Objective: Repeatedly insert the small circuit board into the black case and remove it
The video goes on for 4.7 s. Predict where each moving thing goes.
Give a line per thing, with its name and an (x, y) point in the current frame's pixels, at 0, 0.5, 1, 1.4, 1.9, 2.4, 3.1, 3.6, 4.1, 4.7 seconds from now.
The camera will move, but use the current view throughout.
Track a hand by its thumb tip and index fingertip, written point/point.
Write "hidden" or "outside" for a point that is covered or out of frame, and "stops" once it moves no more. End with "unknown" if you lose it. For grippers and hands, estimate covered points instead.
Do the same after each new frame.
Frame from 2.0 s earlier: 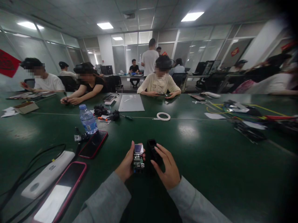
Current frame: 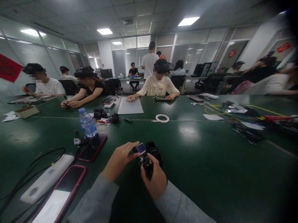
small green circuit board with screen: (144, 157) (147, 154) (145, 155) (147, 157) (147, 155) (134, 158) (130, 157) (132, 158) (134, 161) (134, 160)
black plastic case: (154, 153) (154, 153) (154, 153) (154, 153) (154, 153) (154, 153) (153, 155) (147, 156) (148, 156) (152, 156)
left hand: (138, 155)/(138, 143) (143, 154)/(142, 142) (141, 152)/(138, 142) (143, 155)/(140, 143) (140, 151)/(142, 145) (127, 144)/(136, 145) (124, 144)/(132, 146) (126, 144)/(134, 146) (129, 145)/(137, 148) (129, 145)/(137, 148)
right hand: (144, 167)/(149, 154) (149, 164)/(152, 153) (144, 166)/(150, 153) (145, 165)/(152, 152) (148, 165)/(153, 152) (136, 175)/(140, 158) (155, 157)/(155, 149) (156, 154)/(152, 147) (149, 162)/(150, 149) (158, 157)/(155, 151)

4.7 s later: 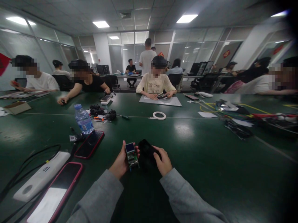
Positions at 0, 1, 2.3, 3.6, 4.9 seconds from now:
small green circuit board with screen: (132, 155) (131, 156) (138, 163) (157, 149) (151, 160)
black plastic case: (149, 152) (149, 152) (157, 151) stops
left hand: (127, 141)/(134, 144) (124, 141)/(133, 143) (129, 142)/(142, 143) (139, 147)/(138, 139) (144, 158)/(147, 146)
right hand: (155, 153)/(152, 147) (151, 158)/(151, 147) (144, 161)/(138, 161) (162, 149)/(154, 150) (154, 157)/(148, 157)

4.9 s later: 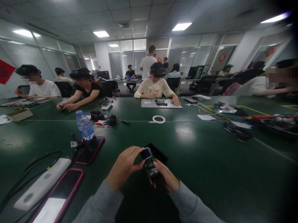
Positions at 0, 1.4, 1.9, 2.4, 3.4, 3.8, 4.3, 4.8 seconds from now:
small green circuit board with screen: (150, 164) (149, 164) (149, 165) (153, 164) (151, 166) (153, 164) (153, 158) (151, 160)
left hand: (144, 162)/(146, 151) (143, 163)/(146, 151) (143, 164)/(146, 152) (146, 163)/(147, 148) (144, 164)/(147, 152) (145, 161)/(147, 149) (150, 159)/(148, 148) (148, 158)/(146, 148)
right hand: (154, 162)/(148, 162) (153, 162)/(148, 164) (153, 163)/(148, 165) (158, 160)/(149, 171) (156, 162)/(148, 172) (157, 160)/(148, 167) (153, 163)/(155, 153) (150, 167)/(152, 154)

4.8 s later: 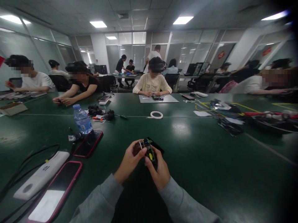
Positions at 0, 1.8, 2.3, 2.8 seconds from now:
small green circuit board with screen: (149, 152) (128, 146) (129, 146) (131, 146)
black plastic case: (155, 147) hidden hidden (264, 156)
left hand: (146, 150)/(144, 141) (124, 141)/(129, 141) (125, 141)/(130, 141) (128, 141)/(132, 142)

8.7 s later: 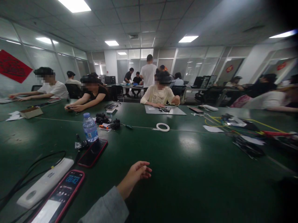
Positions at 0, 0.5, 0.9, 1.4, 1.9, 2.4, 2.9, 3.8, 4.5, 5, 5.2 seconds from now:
small green circuit board with screen: hidden hidden hidden (147, 159) (145, 162) (146, 163) (152, 162) hidden hidden hidden hidden

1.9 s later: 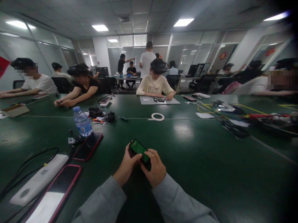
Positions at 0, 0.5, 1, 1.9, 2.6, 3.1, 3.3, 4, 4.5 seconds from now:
small green circuit board with screen: (140, 151) (141, 151) (147, 150) hidden hidden hidden hidden hidden hidden
black plastic case: (140, 153) (141, 153) (147, 150) (144, 152) (145, 152) (145, 152) (145, 153) (136, 157) (135, 155)
left hand: (140, 154)/(134, 143) (141, 154)/(134, 142) (143, 155)/(143, 147) (143, 154)/(143, 151) (144, 155)/(143, 151) (144, 155)/(143, 150) (140, 151)/(143, 148) (128, 147)/(141, 149) (127, 146)/(138, 149)
right hand: (143, 161)/(145, 153) (143, 160)/(144, 153) (153, 149)/(148, 150) (149, 156)/(146, 152) (149, 156)/(146, 153) (149, 155)/(147, 152) (149, 155)/(146, 153) (143, 159)/(143, 154) (132, 176)/(135, 158)

